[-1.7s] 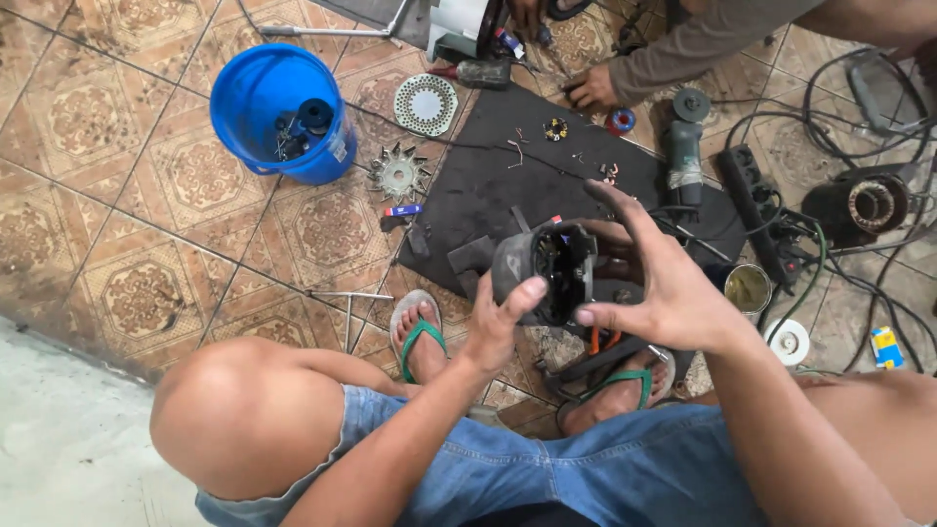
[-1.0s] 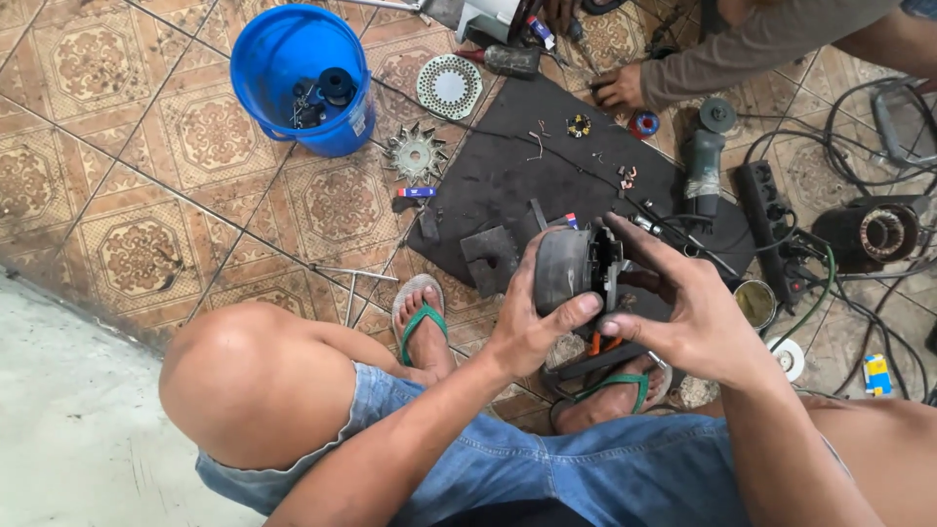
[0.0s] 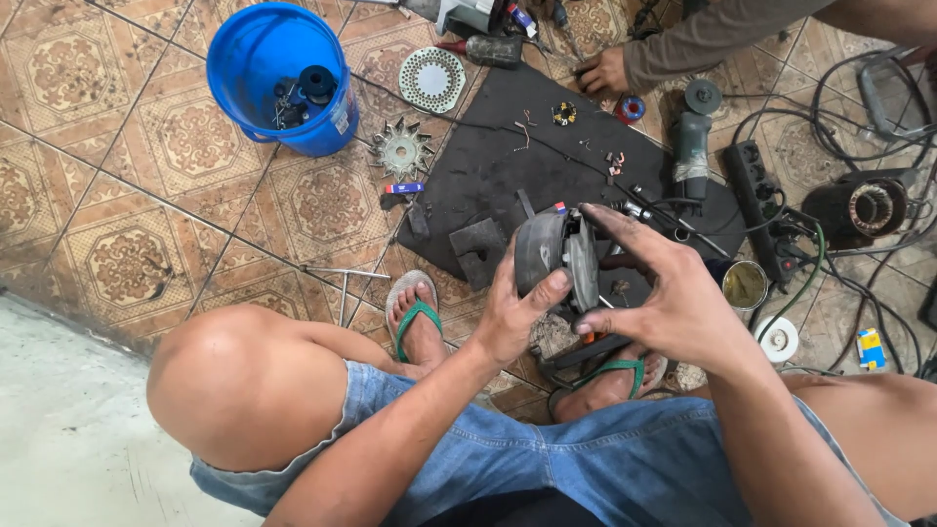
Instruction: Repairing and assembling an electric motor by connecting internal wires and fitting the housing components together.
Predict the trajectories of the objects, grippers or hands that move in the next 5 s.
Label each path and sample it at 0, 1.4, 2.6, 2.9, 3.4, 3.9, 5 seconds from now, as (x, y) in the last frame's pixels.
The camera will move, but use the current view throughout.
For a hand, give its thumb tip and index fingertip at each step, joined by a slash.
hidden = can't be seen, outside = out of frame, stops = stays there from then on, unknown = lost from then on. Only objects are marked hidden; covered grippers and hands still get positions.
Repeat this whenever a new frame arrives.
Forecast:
round dark grey motor housing with cover: (553, 261) (555, 274) (565, 266) (564, 267) (563, 279) (573, 254) (577, 272)
left hand: (563, 279)/(560, 220) (588, 329)/(557, 221) (547, 217)/(536, 230) (545, 231)/(539, 237) (510, 226)/(528, 236) (564, 227)/(531, 223) (596, 270)/(563, 228)
right hand: (583, 339)/(584, 212) (577, 345)/(589, 230) (549, 313)/(574, 226) (548, 311)/(573, 230) (670, 344)/(706, 235) (650, 308)/(646, 215) (602, 334)/(602, 233)

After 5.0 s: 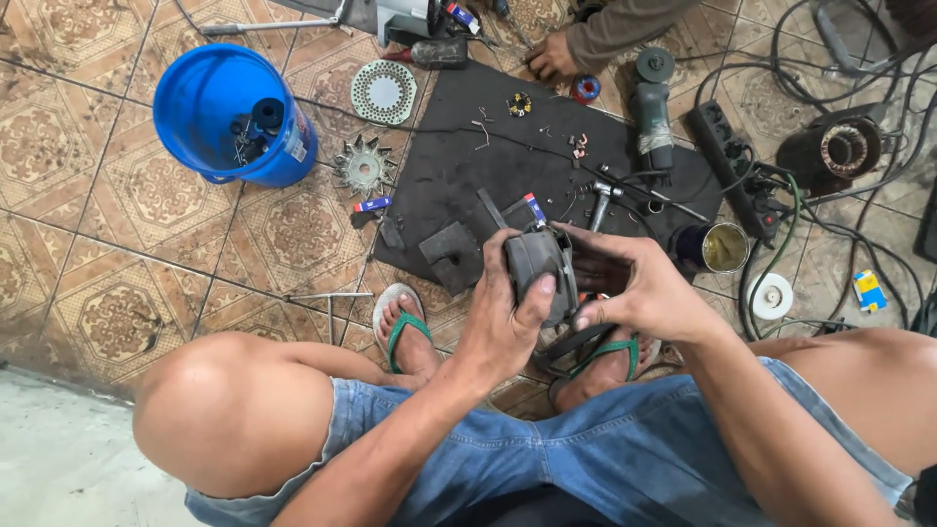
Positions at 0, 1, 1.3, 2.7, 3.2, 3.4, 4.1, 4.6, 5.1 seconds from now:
round dark grey motor housing with cover: (540, 274) (552, 253) (559, 254) (558, 280) (556, 283) (549, 280) (559, 284) (566, 287) (579, 285)
left hand: (549, 272)/(521, 231) (505, 218)/(539, 224) (513, 237)/(530, 232) (512, 262)/(560, 263) (512, 263)/(554, 262) (521, 266)/(534, 249) (509, 269)/(558, 266) (510, 267)/(578, 278) (529, 257)/(592, 283)
right hand: (576, 331)/(564, 229) (619, 283)/(578, 198) (629, 261)/(563, 196) (623, 291)/(551, 221) (611, 296)/(548, 223) (601, 289)/(545, 226) (617, 300)/(556, 223) (625, 312)/(557, 226) (647, 303)/(570, 217)

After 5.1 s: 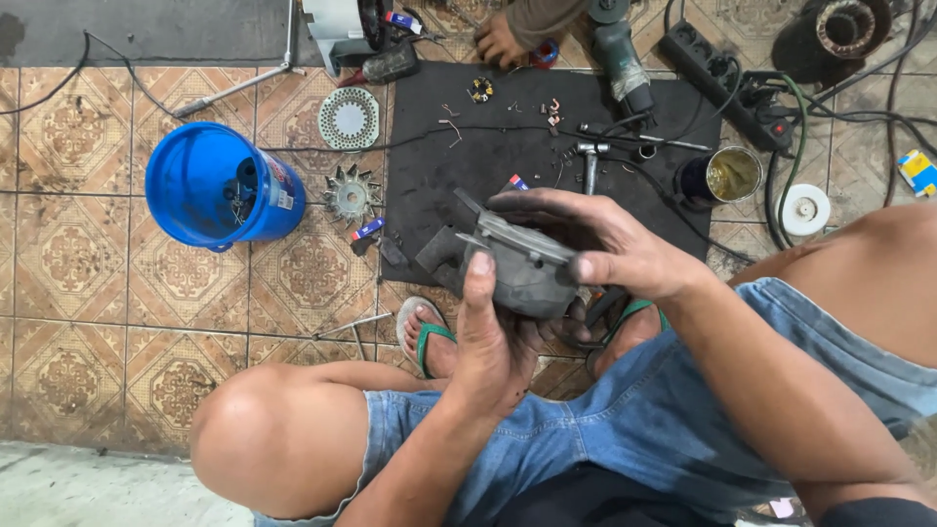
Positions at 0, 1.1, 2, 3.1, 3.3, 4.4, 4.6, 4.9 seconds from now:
round dark grey motor housing with cover: (527, 268) (538, 289) (542, 289) (547, 286) (551, 283) (557, 287) (551, 285) (539, 287)
left hand: (472, 254)/(548, 260) (509, 269)/(527, 253) (519, 268)/(532, 259) (511, 256)/(557, 265) (510, 254)/(567, 267) (525, 264)/(566, 255) (525, 267)/(557, 249) (519, 285)/(531, 252)
right hand: (582, 273)/(504, 202) (603, 336)/(527, 229) (605, 332)/(527, 231) (604, 323)/(534, 239) (610, 309)/(539, 238) (617, 313)/(539, 238) (610, 325)/(536, 241) (600, 338)/(518, 231)

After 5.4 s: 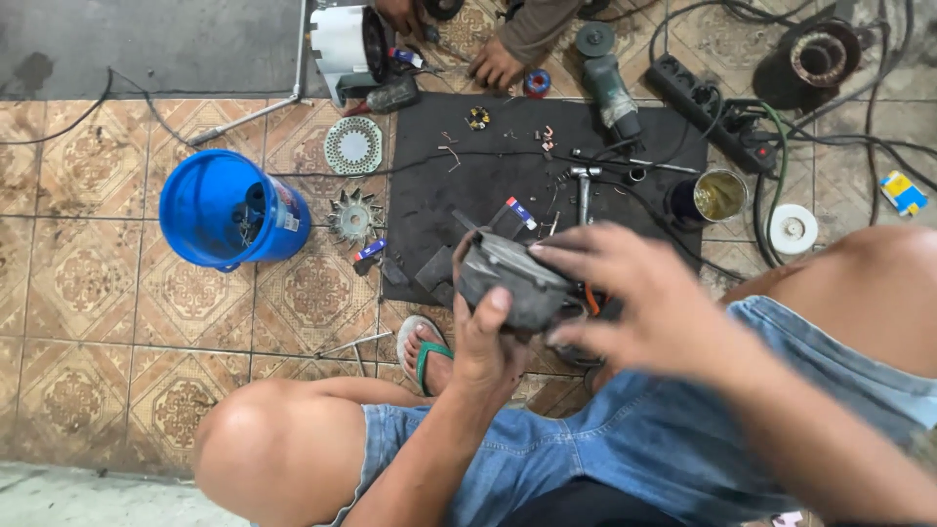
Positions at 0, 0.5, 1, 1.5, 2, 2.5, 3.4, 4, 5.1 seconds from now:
round dark grey motor housing with cover: (514, 283) (515, 282) (509, 322) (493, 303) (448, 305) (436, 307) (454, 300) (475, 302) (463, 306)
orange-handled needle-nose pliers: (591, 299) (591, 299) hidden hidden hidden (623, 293) (623, 255) (543, 292) (553, 274)
left hand: (501, 301)/(479, 233) (484, 313)/(475, 241) (530, 336)/(502, 283) (524, 311)/(482, 263) (447, 316)/(433, 266) (398, 294)/(426, 262) (422, 266)/(448, 260) (457, 264)/(456, 262) (480, 293)/(461, 272)
right hand: (555, 350)/(535, 251) (531, 322)/(553, 252) (525, 356)/(542, 292) (529, 360)/(516, 264) (604, 301)/(600, 300) (629, 301)/(638, 297) (609, 272)/(586, 259) (581, 329)/(594, 315) (608, 284)/(592, 251)

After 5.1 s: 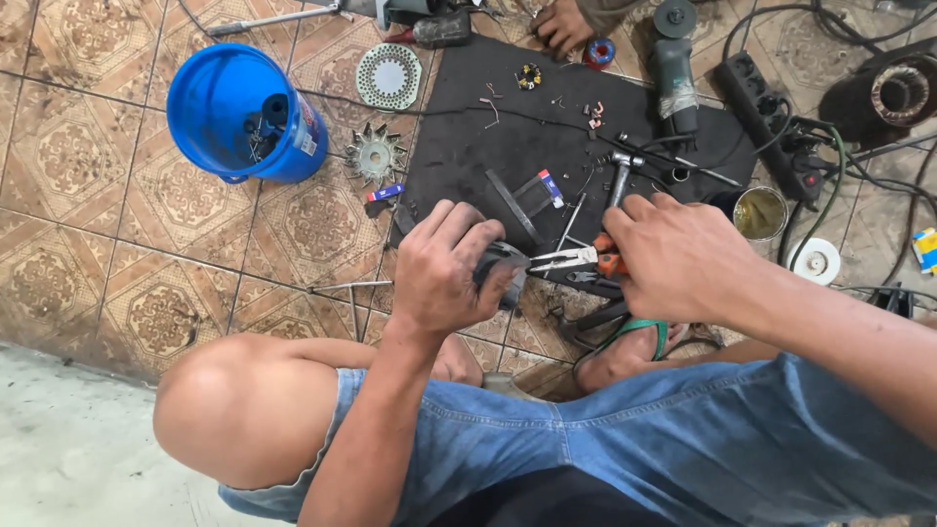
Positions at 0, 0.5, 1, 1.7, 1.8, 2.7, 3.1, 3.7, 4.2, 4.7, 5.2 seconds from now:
round dark grey motor housing with cover: (499, 272) (499, 258) (510, 265) (519, 270) (502, 275) (483, 286) (480, 276) (469, 295) (471, 297) (469, 295) (464, 277)
orange-handled needle-nose pliers: (594, 256) (585, 249) (598, 254) (611, 300) (601, 309) (577, 308) (579, 305) (620, 282) (603, 284) (596, 273) (593, 253)
left hand: (523, 262)/(501, 235) (531, 242)/(504, 226) (519, 243)/(507, 231) (444, 245)/(491, 225) (428, 239)/(486, 237) (396, 238)/(463, 234) (400, 248)/(457, 240) (406, 286)/(448, 260) (419, 292)/(456, 264) (428, 283)/(451, 263) (422, 282)/(441, 254)
right hand: (641, 277)/(631, 240) (628, 279)/(628, 257) (634, 276)/(627, 257) (528, 307)/(582, 292) (528, 320)/(576, 306) (605, 345)/(602, 304) (604, 326)/(603, 284) (652, 296)/(652, 258) (585, 390)/(646, 265) (628, 267)/(639, 241) (639, 248)/(642, 231)

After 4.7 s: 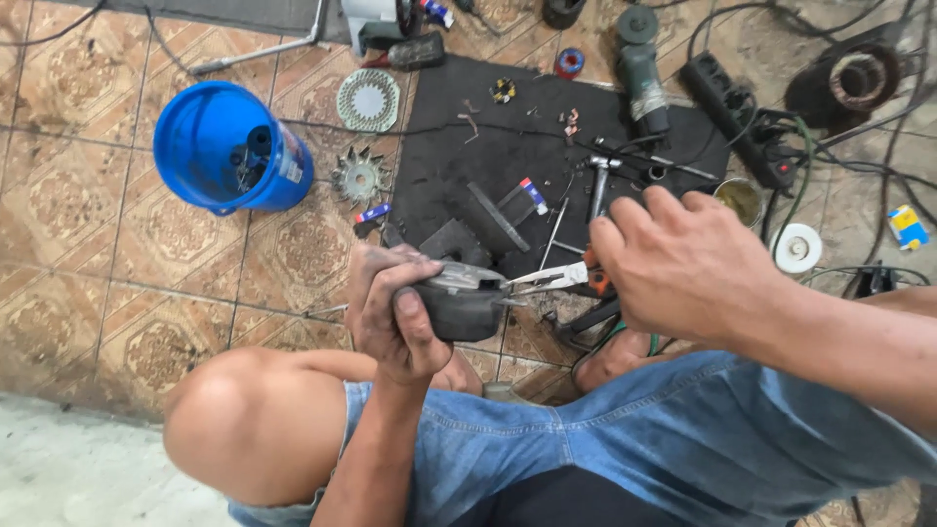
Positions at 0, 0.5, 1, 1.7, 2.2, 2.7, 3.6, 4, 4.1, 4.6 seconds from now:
round dark grey motor housing with cover: (458, 302) (452, 284) (437, 284) (451, 295) (480, 290) (456, 266) (459, 276) (462, 282) (461, 280) (464, 289)
orange-handled needle-nose pliers: (584, 272) (580, 253) (612, 238) (628, 210) (549, 287) (573, 247) (545, 279) (590, 257) (591, 256) (576, 277)
left hand: (417, 292)/(439, 272) (411, 292)/(429, 265) (392, 302)/(413, 268) (411, 302)/(426, 268) (419, 265)/(466, 249) (382, 232)/(423, 230) (393, 231)/(427, 231) (407, 234)/(443, 240) (411, 237)/(447, 244) (423, 249)/(454, 254)
right hand: (615, 263)/(622, 237) (623, 244)/(623, 228) (633, 211)/(644, 203) (657, 178)/(674, 187) (495, 334)/(527, 280) (566, 282)/(567, 240) (550, 292)/(555, 271) (613, 287)/(606, 244) (618, 286)/(610, 254) (609, 305)/(600, 273)

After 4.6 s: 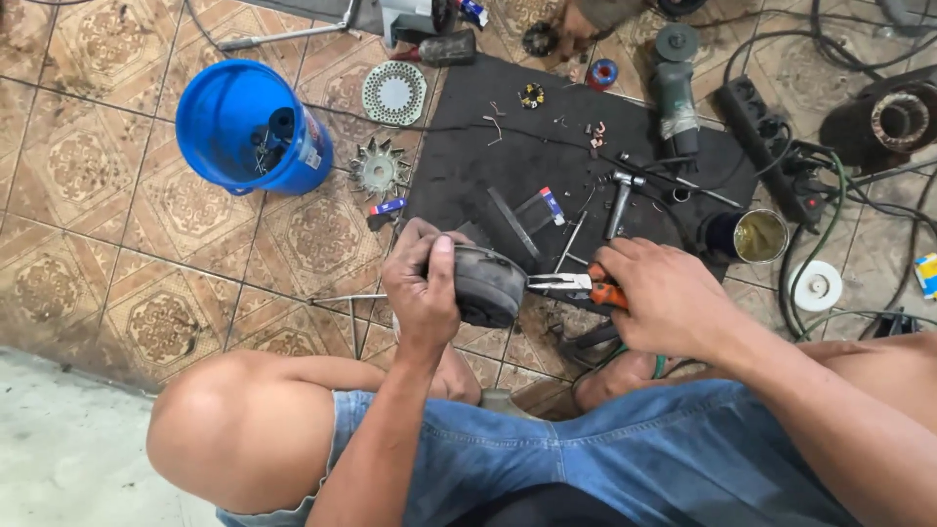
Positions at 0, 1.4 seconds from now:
orange-handled needle-nose pliers: (591, 285) (603, 301)
left hand: (448, 241)/(477, 250) (426, 283)/(467, 261)

